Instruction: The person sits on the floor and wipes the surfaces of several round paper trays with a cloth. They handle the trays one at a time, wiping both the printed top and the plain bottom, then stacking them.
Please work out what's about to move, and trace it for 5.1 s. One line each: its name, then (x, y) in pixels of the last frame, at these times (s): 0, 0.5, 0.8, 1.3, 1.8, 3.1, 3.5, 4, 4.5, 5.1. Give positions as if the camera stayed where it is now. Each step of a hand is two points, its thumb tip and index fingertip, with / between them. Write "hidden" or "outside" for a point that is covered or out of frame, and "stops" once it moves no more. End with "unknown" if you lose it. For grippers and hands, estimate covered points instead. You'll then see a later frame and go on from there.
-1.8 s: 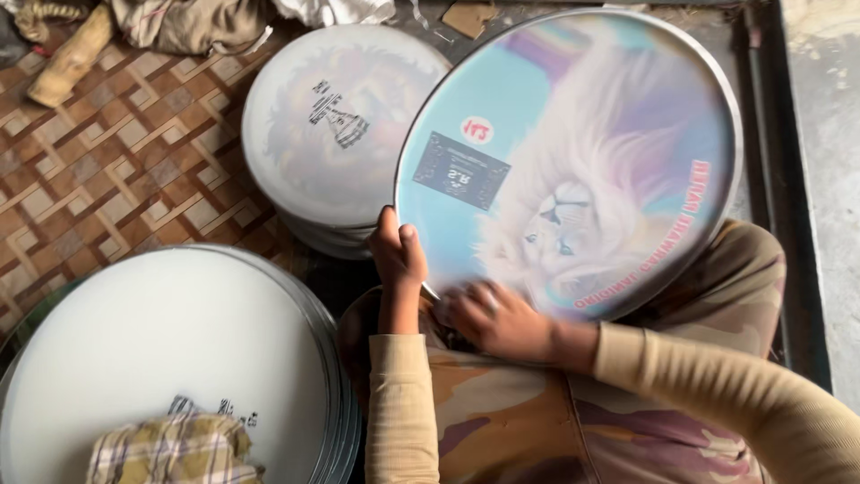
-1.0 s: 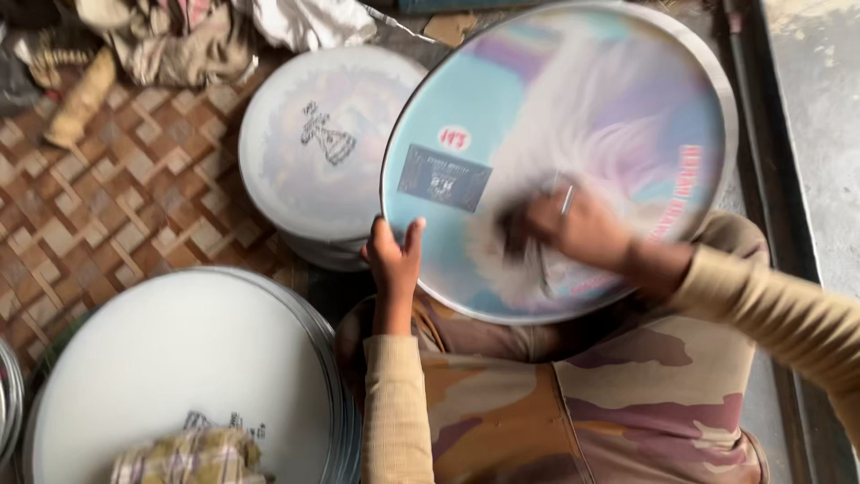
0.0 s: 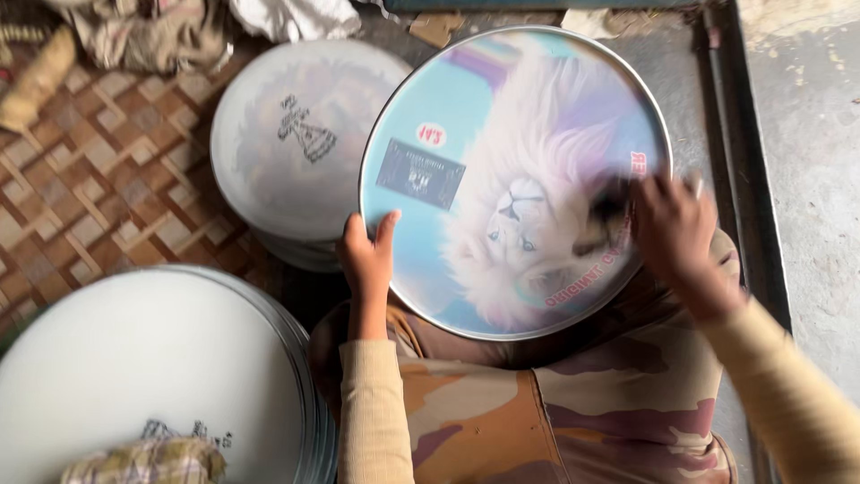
blue round tray with white lion print: (516, 183) (515, 178) (515, 172) (505, 186) (329, 116) outside hidden hidden hidden hidden
white round tray with black drum logo: (313, 140) (313, 140) (313, 140) (313, 140) (313, 140) (313, 140) (313, 140) (313, 140) (323, 135) (466, 165)
small grey wiping cloth: (605, 215) (608, 192) (499, 306) (512, 307) (518, 281) (501, 261) (497, 263) (500, 251) (503, 253) (647, 214)
left hand: (398, 215)/(370, 237) (393, 215)/(372, 235) (390, 210)/(377, 223) (383, 259)/(364, 244) (264, 318)/(251, 339) (151, 19)/outside outside (289, 191)/(239, 211) (251, 217)/(236, 233) (303, 224)/(292, 206)
right hand: (634, 193)/(632, 185) (639, 184)/(622, 165) (528, 303)/(501, 292) (526, 298)/(504, 282) (538, 269)/(527, 246) (520, 250)/(513, 231) (515, 264)/(510, 241) (511, 239)/(507, 218) (514, 241)/(511, 222) (636, 213)/(638, 206)

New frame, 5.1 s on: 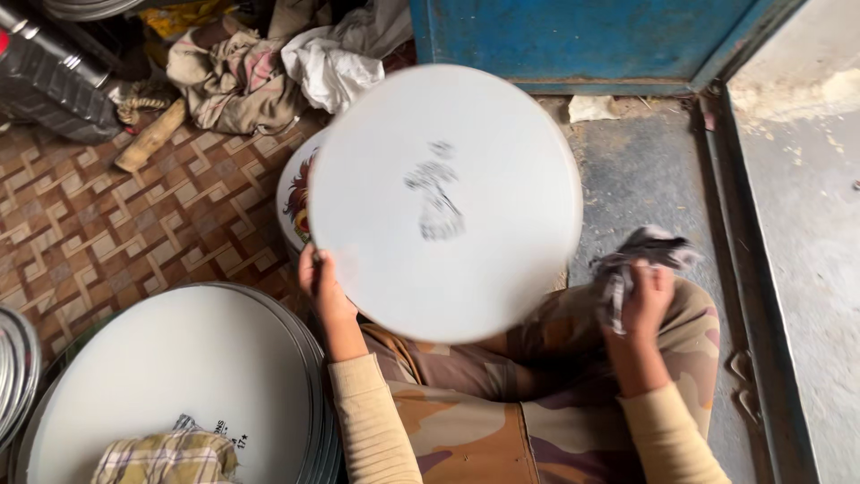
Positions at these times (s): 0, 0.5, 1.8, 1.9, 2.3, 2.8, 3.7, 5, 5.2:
white round tray with black drum logo: (445, 203) (497, 249) (522, 231) (506, 242) (492, 232) (496, 228) (508, 226) (506, 232) (498, 236)
small grey wiping cloth: (640, 266) (472, 364) (411, 221) (448, 135) (409, 350) (403, 321) (561, 154) (523, 357) (567, 301)
left hand: (325, 252)/(320, 237) (376, 246)/(376, 234) (394, 250)/(388, 246) (393, 257)/(383, 238) (376, 263)/(370, 225) (359, 266)/(375, 220) (397, 237)/(377, 221) (392, 241)/(384, 243) (382, 250)/(375, 255)
right hand: (629, 264)/(631, 258) (486, 361)/(470, 350) (442, 232)/(436, 217) (482, 165)/(471, 149) (436, 346)/(414, 328) (431, 326)/(410, 306) (586, 190)/(582, 179) (559, 362)/(546, 336) (583, 319)/(586, 306)

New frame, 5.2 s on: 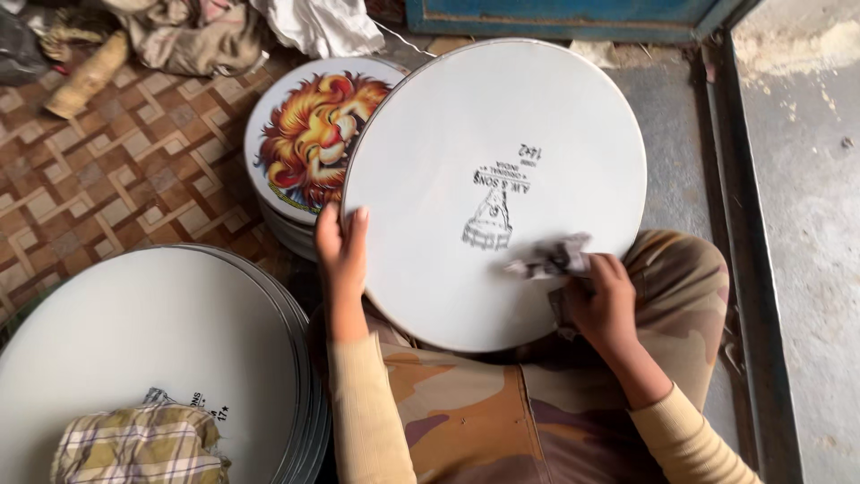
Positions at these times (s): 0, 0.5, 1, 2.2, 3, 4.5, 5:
white round tray with black drum logo: (494, 195) (421, 159) (453, 220) (506, 203) (524, 183) (521, 192) (525, 184)
small grey wiping cloth: (555, 265) (573, 281) (625, 261) (415, 324) (406, 246) (511, 325) (477, 192)
left hand: (364, 214)/(356, 220) (433, 259)/(428, 241) (405, 228)/(394, 226) (371, 203)/(355, 225) (376, 195)/(368, 217) (391, 199)/(373, 223) (380, 197)/(371, 222)
right hand: (571, 283)/(574, 270) (570, 277)/(575, 266) (622, 264)/(632, 250) (475, 302)/(464, 281) (418, 246)/(409, 236) (551, 334)/(534, 312) (503, 206)/(491, 190)

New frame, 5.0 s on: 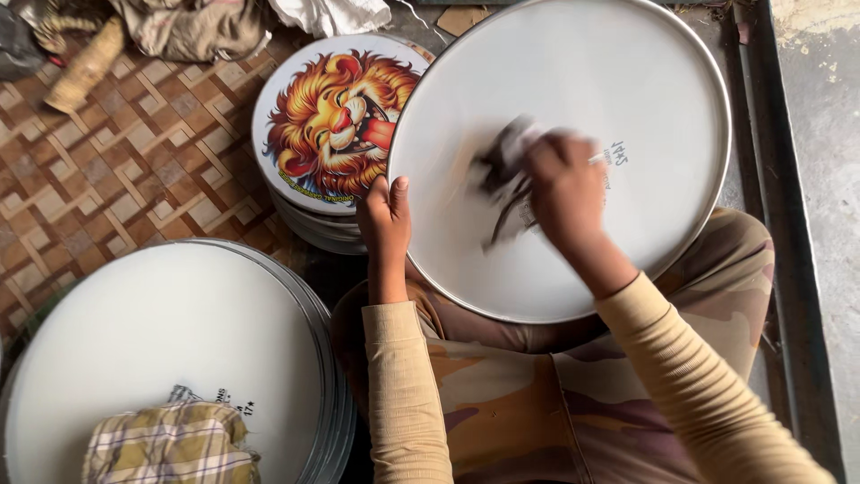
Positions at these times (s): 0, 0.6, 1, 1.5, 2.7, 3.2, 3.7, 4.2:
white round tray with black drum logo: (559, 159) (579, 152) (529, 117) outside hidden hidden hidden hidden
round tray with orange cartoon lion: (344, 124) (344, 124) (344, 124) (344, 124) (344, 124) (344, 124) (363, 112) (451, 156)
small grey wiping cloth: (508, 168) (486, 263) (525, 231) (533, 206) (506, 209) (501, 199) (500, 201) (536, 214)
left hand: (405, 176)/(393, 202) (432, 183)/(409, 185) (384, 182)/(370, 175) (134, 61)/(135, 69) (331, 192)/(281, 209) (417, 178)/(384, 131) (431, 173)/(426, 145) (499, 229)/(501, 200)
right hand: (535, 183)/(523, 166) (519, 263)/(502, 249) (544, 239)/(547, 212) (540, 216)/(543, 199) (514, 213)/(516, 198) (511, 209)/(514, 193) (515, 211)/(517, 195) (539, 188)/(520, 190)

